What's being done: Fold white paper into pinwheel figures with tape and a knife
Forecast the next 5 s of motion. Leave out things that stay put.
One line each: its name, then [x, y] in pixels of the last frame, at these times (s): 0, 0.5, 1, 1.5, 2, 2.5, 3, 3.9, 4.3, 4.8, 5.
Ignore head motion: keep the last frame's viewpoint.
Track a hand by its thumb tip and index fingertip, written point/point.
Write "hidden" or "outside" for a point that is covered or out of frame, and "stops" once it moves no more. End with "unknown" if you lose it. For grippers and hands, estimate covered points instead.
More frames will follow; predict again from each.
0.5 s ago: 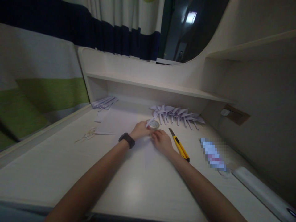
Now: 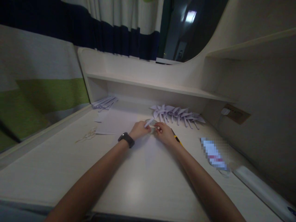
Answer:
yellow and black utility knife: [178, 141] [178, 141] [178, 143] [167, 144] [157, 145] [156, 144] [154, 143] [160, 129] [159, 128] [173, 131] [176, 136]
rolled white paper stick: [148, 123] [146, 124] [145, 124] [145, 124] [144, 124] [144, 124] [144, 124] [144, 123] [140, 123] [139, 117] [146, 118]
left hand: [149, 130]/[149, 131] [148, 130]/[144, 132] [145, 130]/[143, 132] [145, 132]/[143, 132] [144, 131]/[143, 132] [144, 131]/[143, 131] [145, 131]/[142, 131] [143, 130]/[142, 130] [139, 132]/[139, 131] [144, 128]/[143, 127] [153, 130]/[151, 129]
right hand: [157, 130]/[154, 126] [157, 129]/[155, 126] [174, 140]/[180, 141] [167, 146]/[170, 144] [160, 148]/[160, 147] [158, 148]/[159, 147] [157, 147]/[157, 145] [154, 131]/[157, 125] [153, 131]/[156, 125] [168, 129]/[170, 128] [175, 138]/[177, 138]

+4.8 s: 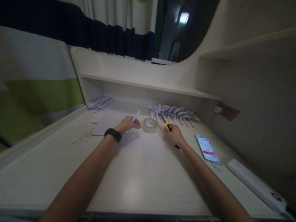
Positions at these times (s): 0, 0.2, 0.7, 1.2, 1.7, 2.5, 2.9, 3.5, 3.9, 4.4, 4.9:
yellow and black utility knife: [169, 129] [174, 135] [198, 162] stops
rolled white paper stick: [136, 117] [143, 117] [152, 134] [156, 136] [151, 133] [157, 140] [158, 139] [159, 140] stops
left hand: [141, 127]/[140, 126] [149, 129]/[148, 128] [156, 145]/[155, 144] [157, 146]/[157, 146] [153, 145]/[152, 141] [159, 143]/[155, 141] [157, 140]/[155, 141] [157, 140]/[155, 143] [157, 140]/[155, 142] [158, 140]/[157, 142] [159, 142]/[157, 144]
right hand: [165, 128]/[167, 127] [172, 136]/[173, 136] [165, 138]/[164, 136] [159, 143]/[159, 144] [167, 138]/[168, 140] [163, 139]/[169, 131] [163, 139]/[168, 131] [163, 138]/[168, 132] [163, 139]/[168, 132] [163, 140]/[167, 134] [162, 140]/[166, 135]

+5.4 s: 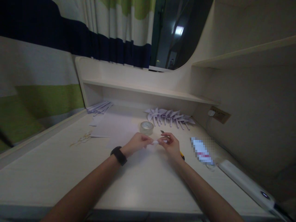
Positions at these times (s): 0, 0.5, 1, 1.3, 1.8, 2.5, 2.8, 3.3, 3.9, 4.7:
right hand: [158, 140]/[162, 136] [160, 139]/[161, 139] [155, 144]/[157, 144] [155, 144]/[157, 143] [156, 144]/[157, 143] [153, 144]/[156, 142] [154, 143]/[158, 142] [154, 144]/[156, 143] [155, 145]/[156, 145] [158, 142]/[159, 140]

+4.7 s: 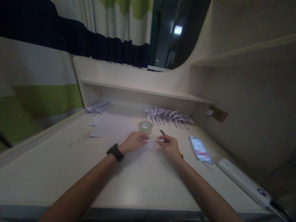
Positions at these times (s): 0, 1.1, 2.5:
left hand: [148, 142]/[150, 142] [154, 146]/[159, 147] [155, 143]/[158, 143]
right hand: [157, 141]/[158, 140] [156, 147]/[155, 146] [159, 141]/[158, 143]

